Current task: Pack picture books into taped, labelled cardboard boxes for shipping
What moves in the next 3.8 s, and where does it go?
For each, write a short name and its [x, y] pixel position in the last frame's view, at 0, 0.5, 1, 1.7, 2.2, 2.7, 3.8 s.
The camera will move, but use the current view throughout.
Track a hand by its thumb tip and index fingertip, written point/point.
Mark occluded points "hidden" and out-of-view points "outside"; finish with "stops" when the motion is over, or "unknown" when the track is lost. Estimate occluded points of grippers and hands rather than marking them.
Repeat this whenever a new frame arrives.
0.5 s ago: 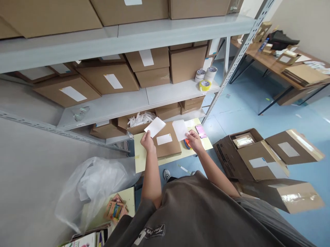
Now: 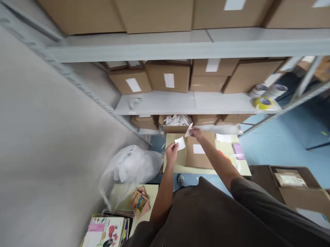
taped cardboard box: [200, 150] [200, 150] [200, 150] [200, 150] [200, 150] [200, 150] [190, 149]
white adhesive label: [180, 143] [167, 142] [199, 148] [211, 156] [210, 156] [211, 157] hidden
left hand: [179, 143]/[178, 148] [168, 142]/[169, 143] [204, 151]/[200, 145] [208, 158]/[208, 160] [208, 158]/[203, 156] [209, 158]/[208, 150] [179, 156]/[178, 153]
right hand: [188, 130]/[191, 131] [178, 129]/[180, 132] [205, 147]/[205, 148] [213, 162]/[216, 157] [212, 161]/[215, 156] [213, 171]/[210, 163] [194, 167]/[192, 158]

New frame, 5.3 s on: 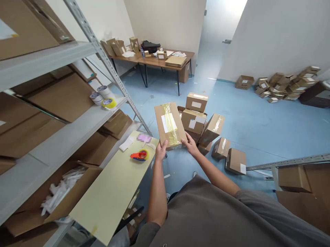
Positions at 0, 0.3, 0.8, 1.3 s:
taped cardboard box: [170, 126] [178, 122] [201, 127] [243, 133]
left hand: [166, 140]/[165, 138] [173, 135]/[172, 133] [192, 137]/[191, 135] [234, 134]/[231, 136]
right hand: [182, 140]/[183, 130] [189, 136]/[190, 128] [206, 143]/[211, 137] [249, 142]/[252, 140]

